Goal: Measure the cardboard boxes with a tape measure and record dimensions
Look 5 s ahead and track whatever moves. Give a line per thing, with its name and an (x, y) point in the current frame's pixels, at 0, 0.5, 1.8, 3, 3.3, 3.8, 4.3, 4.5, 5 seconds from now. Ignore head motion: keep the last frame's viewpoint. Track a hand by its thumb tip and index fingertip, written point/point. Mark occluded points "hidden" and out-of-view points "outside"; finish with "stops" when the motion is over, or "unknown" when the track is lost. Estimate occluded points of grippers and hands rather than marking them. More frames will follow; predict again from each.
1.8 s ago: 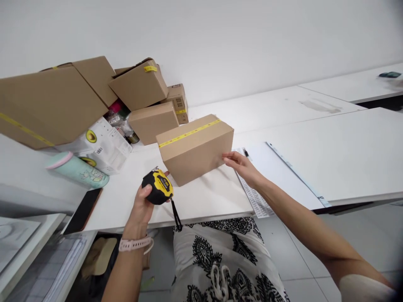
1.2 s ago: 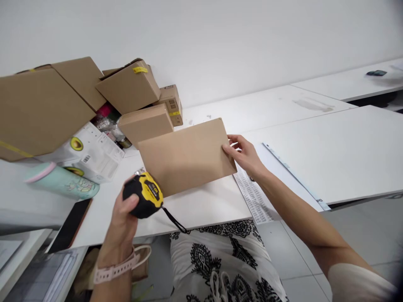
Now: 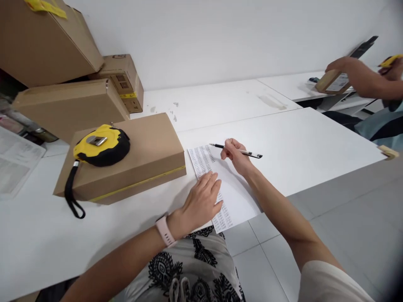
black and clear pen: (237, 150) (229, 134) (227, 144) (231, 146) (232, 146) (233, 147) stops
left hand: (221, 198)/(221, 181) (229, 192)/(220, 172) stops
right hand: (226, 141)/(224, 148) (215, 150)/(219, 154) (218, 156)/(223, 158) stops

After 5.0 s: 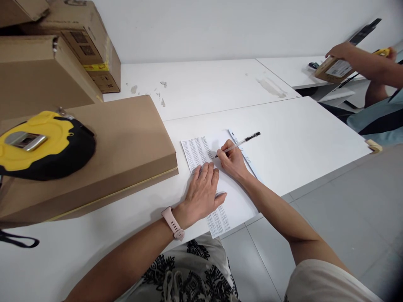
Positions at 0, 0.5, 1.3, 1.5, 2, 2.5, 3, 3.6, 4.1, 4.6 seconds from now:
yellow and black tape measure: (47, 146) (47, 146) (47, 146) (47, 146) (47, 146) (56, 145) outside hidden outside outside
black and clear pen: (237, 144) (238, 144) (238, 144) (240, 143) (214, 163) (214, 163) (214, 163) (214, 163) (214, 163) hidden
left hand: (226, 192)/(217, 170) (226, 191)/(217, 170) (226, 192)/(216, 170) (226, 192)/(217, 169) (216, 185)/(222, 180) (89, 160)/(21, 124) unknown
right hand: (218, 152)/(223, 154) (218, 151)/(223, 154) (219, 151)/(223, 154) (219, 148)/(224, 152) (224, 150)/(210, 142) (226, 147)/(216, 138) (176, 192)/(161, 189) (160, 117)/(170, 139) (153, 125)/(162, 138) (135, 129)/(127, 124)

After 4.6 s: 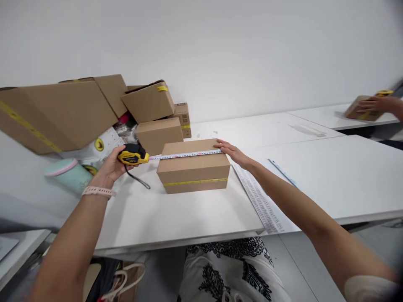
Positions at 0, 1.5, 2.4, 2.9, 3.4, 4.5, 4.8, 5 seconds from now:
brown cardboard box with yellow tape: (194, 166) (194, 166) (194, 166) (194, 166) (194, 166) (194, 166) (194, 166) (180, 163)
yellow and black tape measure: (133, 155) hidden (207, 223) (211, 224) (209, 227) (144, 178) (133, 174) (135, 167)
right hand: (220, 147)/(213, 146) (195, 134)/(197, 137) (195, 140)/(198, 144) (196, 140)/(198, 145) (196, 136)/(198, 141) (225, 168)/(223, 164) (210, 193)/(203, 183) (173, 201)/(166, 184)

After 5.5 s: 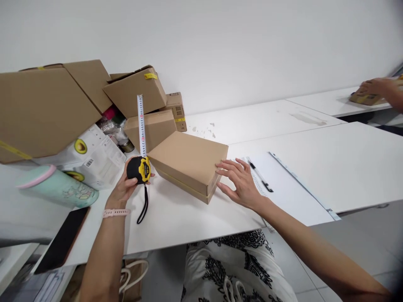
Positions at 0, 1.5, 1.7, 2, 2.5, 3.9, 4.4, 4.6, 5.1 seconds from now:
brown cardboard box with yellow tape: (188, 164) (195, 158) stops
yellow and black tape measure: (139, 170) (218, 243) (214, 226) (222, 231) (231, 242) (238, 257) (180, 138) (184, 142) (183, 144)
black and clear pen: (259, 175) (259, 175) (259, 175) (259, 175) (259, 175) (259, 175) (259, 175) (273, 174) (310, 151)
left hand: (138, 180)/(139, 158) (232, 279)/(209, 207) (226, 237)/(210, 194) (236, 251)/(216, 200) (251, 275)/(224, 206) (266, 300)/(227, 209) (192, 147)/(182, 123) (195, 148)/(187, 126) (275, 192)/(284, 181)
right hand: (218, 182)/(216, 173) (214, 115)/(207, 117) (206, 121)/(204, 125) (201, 129)/(200, 131) (200, 132)/(201, 133) (220, 118)/(218, 127) (262, 168)/(268, 168) (261, 173)/(258, 169) (282, 149)/(280, 156)

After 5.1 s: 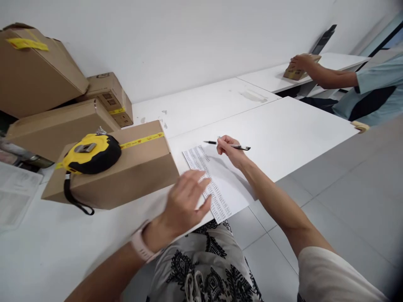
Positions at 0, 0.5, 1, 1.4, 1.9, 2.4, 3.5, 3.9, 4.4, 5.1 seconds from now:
black and clear pen: (227, 145) (225, 136) (219, 139) (220, 140) (221, 143) (222, 143) (224, 144) stops
left hand: (205, 194)/(211, 181) (223, 191)/(217, 173) stops
right hand: (218, 139)/(220, 145) (209, 152)/(212, 153) (209, 155)/(214, 156) (210, 156)/(216, 158) stops

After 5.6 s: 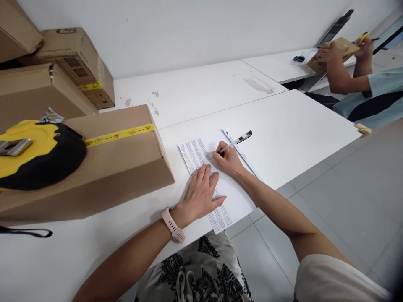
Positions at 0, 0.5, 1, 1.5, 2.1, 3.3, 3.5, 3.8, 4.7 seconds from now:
brown cardboard box with yellow tape: (91, 166) (91, 166) (91, 166) (91, 166) (91, 166) (86, 225) (90, 257) (87, 259) (95, 266)
yellow and black tape measure: (39, 154) (39, 154) (39, 154) (39, 154) outside hidden hidden outside (123, 176)
black and clear pen: (235, 143) (234, 143) (234, 154) (205, 168) (205, 168) (205, 168) (205, 168) (205, 168) hidden
left hand: (225, 196)/(216, 173) (225, 196)/(216, 173) (223, 195)/(216, 173) (123, 203)/(83, 197) unknown
right hand: (214, 154)/(219, 155) (214, 155)/(219, 155) (215, 145)/(215, 145) (214, 151)/(203, 145) (209, 159)/(202, 147) (167, 191)/(163, 172) (173, 206)/(166, 185) (150, 228)/(144, 235) (174, 168)/(168, 155)

